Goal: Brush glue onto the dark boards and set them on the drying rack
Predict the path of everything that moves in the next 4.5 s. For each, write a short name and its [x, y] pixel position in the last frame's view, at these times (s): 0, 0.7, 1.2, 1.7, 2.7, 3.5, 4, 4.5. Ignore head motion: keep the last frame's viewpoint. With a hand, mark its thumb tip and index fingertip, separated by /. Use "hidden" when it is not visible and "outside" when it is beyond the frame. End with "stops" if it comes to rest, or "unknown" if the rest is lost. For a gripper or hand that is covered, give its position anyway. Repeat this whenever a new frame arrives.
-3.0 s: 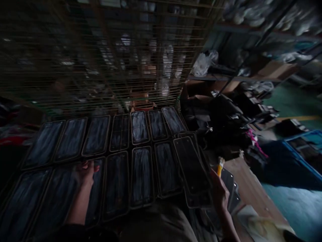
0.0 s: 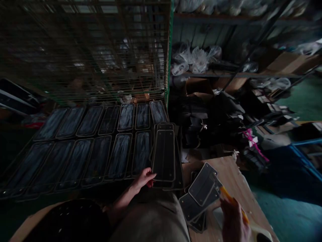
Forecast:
yellow-handled glue brush: hidden [168, 133] [166, 174] [165, 137] [158, 145] [157, 164] [168, 144] [169, 168]
left hand: [158, 173]/[153, 176] [153, 172]/[151, 176] [153, 172]/[151, 176] [153, 172]/[151, 176] [152, 174]/[149, 176] stops

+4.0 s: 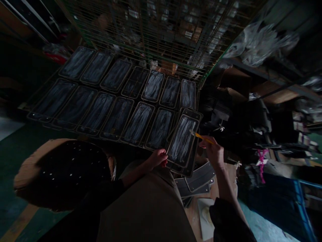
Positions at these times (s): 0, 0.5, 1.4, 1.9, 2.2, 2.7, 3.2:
yellow-handled glue brush: [200, 136] [194, 159] [200, 123] [186, 157] [188, 167] [182, 167] [201, 160]
right hand: [205, 141]/[202, 138] [202, 160]/[197, 157] [203, 126]/[201, 124] [191, 161]/[187, 157] [193, 171]/[189, 166] [189, 170]/[186, 167] [207, 167]/[205, 162]

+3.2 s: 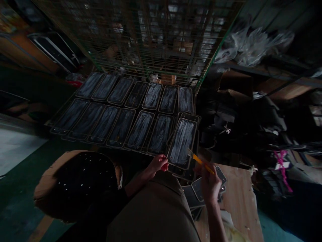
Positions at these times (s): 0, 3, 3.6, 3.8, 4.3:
yellow-handled glue brush: [198, 159] [183, 137] [197, 119] [195, 130] [187, 155]
dark rounded board with tan edging: [183, 142] [65, 113] stops
dark rounded board with tan edging: hidden [172, 131] [180, 133] stops
right hand: [204, 166]/[202, 162] [184, 141]/[190, 139] [199, 123]/[197, 121] [197, 134]/[194, 131] [194, 154]/[190, 153]

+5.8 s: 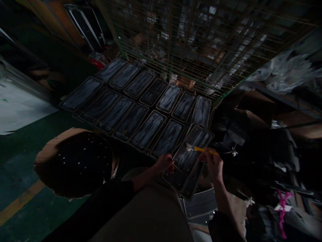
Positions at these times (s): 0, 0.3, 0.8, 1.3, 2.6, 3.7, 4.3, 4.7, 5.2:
yellow-handled glue brush: [198, 149] [193, 152] [208, 131] [202, 143] [206, 161] hidden hidden hidden hidden
dark rounded board with tan edging: [192, 150] [192, 149] [191, 149] [192, 149] [193, 149] [199, 146] [98, 99] [95, 100] [96, 102]
left hand: [175, 162]/[172, 161] [177, 162]/[172, 161] [178, 161]/[172, 162] [177, 162]/[173, 161] [178, 161]/[173, 162] [181, 142]/[180, 139] [69, 103]/[66, 102] [68, 106]/[65, 108] unknown
right hand: [206, 151]/[203, 151] [202, 150]/[200, 151] [211, 133]/[209, 131] [208, 145]/[204, 143] [213, 166]/[211, 163] unknown

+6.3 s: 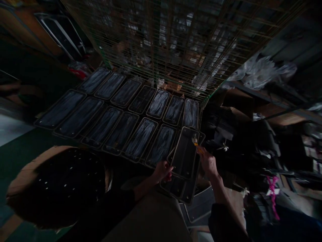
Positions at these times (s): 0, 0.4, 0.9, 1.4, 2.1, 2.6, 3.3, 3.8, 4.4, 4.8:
yellow-handled glue brush: [197, 145] [193, 173] [194, 153] [194, 143] [186, 166] [187, 163] [197, 134] [196, 136] [196, 133] [188, 166]
right hand: [199, 152]/[197, 147] [197, 179]/[192, 173] [201, 152]/[198, 150] [196, 147]/[193, 143] [194, 164]/[190, 163] [194, 158]/[191, 158] [199, 136]/[197, 134] [199, 139]/[196, 136] [199, 137]/[196, 135] [193, 169]/[189, 166]

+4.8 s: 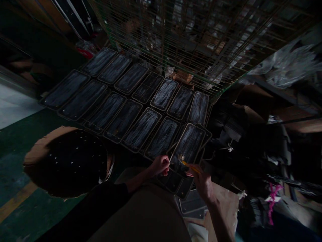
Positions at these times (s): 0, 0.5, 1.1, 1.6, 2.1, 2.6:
yellow-handled glue brush: [187, 165] [209, 141] [191, 185] [193, 176] [197, 164] [201, 147]
right hand: [192, 169]/[188, 165] [212, 146]/[209, 143] [195, 190]/[191, 185] [202, 181]/[198, 179] [205, 168]/[202, 167] [210, 148]/[207, 147]

